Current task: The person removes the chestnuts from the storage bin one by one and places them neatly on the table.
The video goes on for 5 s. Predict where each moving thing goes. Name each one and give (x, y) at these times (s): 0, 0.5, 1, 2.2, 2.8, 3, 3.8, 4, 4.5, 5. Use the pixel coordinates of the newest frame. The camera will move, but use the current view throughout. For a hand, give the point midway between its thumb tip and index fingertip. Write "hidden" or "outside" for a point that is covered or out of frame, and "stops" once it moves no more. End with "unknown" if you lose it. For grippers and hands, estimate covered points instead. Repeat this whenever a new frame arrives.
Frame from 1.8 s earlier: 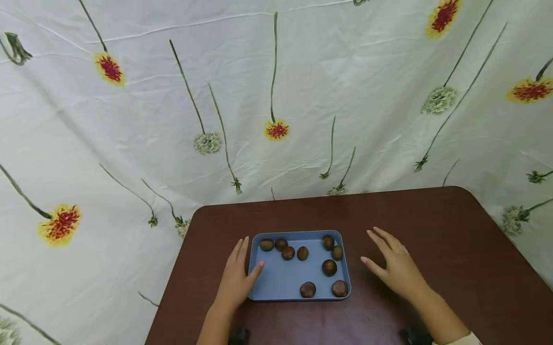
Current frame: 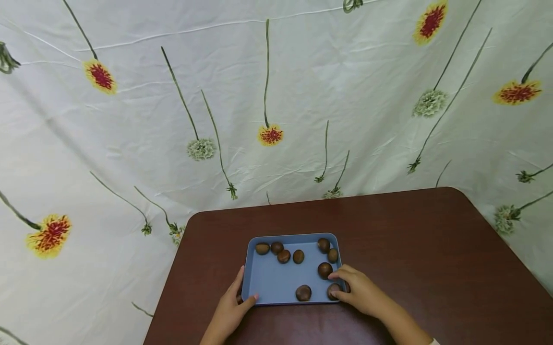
brown chestnut: (334, 291) (334, 291) (333, 290) (354, 260) (357, 255) (356, 253) (351, 249) stops
right hand: (318, 285) (319, 288) (317, 292) (340, 259) (343, 254) (343, 253) (339, 248) stops

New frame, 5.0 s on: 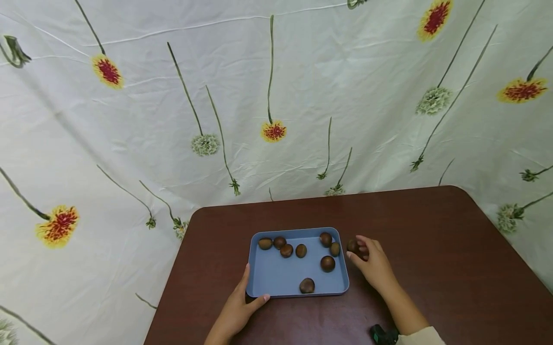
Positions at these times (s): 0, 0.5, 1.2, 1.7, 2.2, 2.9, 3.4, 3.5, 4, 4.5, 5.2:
brown chestnut: (327, 264) (327, 264) (327, 264) (328, 264) (327, 263) (328, 265) (328, 265) (328, 263) (334, 257) (354, 248) (366, 246)
right hand: (341, 243) (328, 250) (317, 259) (315, 260) (315, 262) (315, 264) (316, 263) (316, 262) (321, 256) (341, 247) (356, 244)

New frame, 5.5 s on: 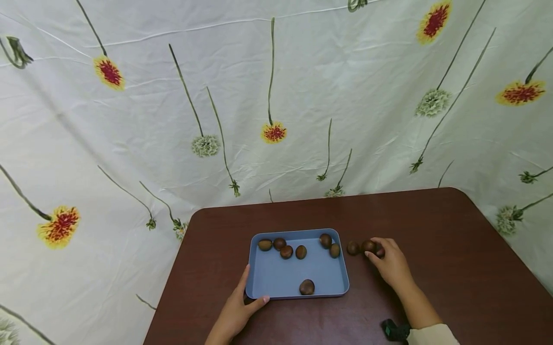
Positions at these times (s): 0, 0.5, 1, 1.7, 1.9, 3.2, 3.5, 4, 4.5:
right hand: (357, 246) (357, 247) (357, 247) (358, 243) (356, 243) (311, 268) (304, 276) (296, 288) (293, 284)

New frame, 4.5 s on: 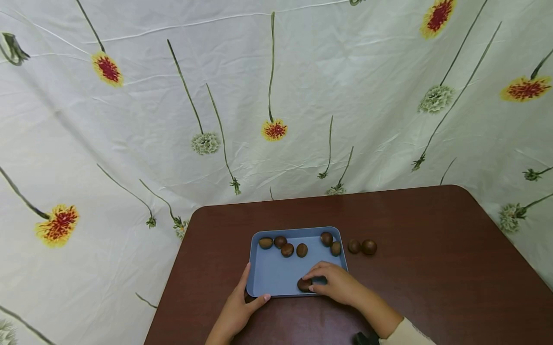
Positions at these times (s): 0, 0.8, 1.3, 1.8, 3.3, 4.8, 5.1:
brown chestnut: (305, 285) (306, 280) (309, 275) (312, 265) (383, 250) stops
right hand: (294, 283) (295, 279) (296, 275) (300, 266) (370, 247) stops

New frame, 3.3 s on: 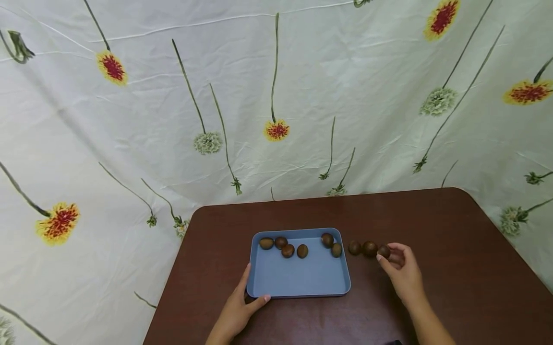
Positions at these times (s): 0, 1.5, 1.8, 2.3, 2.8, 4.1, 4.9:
right hand: (371, 248) (372, 248) (374, 248) (380, 250) (365, 253) (324, 251) (323, 250)

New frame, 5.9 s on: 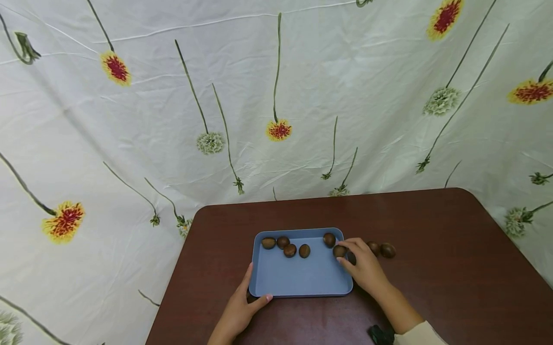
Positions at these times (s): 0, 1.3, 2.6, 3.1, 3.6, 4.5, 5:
light brown chestnut: (340, 251) (391, 247) (403, 251) stops
right hand: (326, 251) (378, 248) (392, 250) (392, 249) (393, 243) (363, 239) (340, 242)

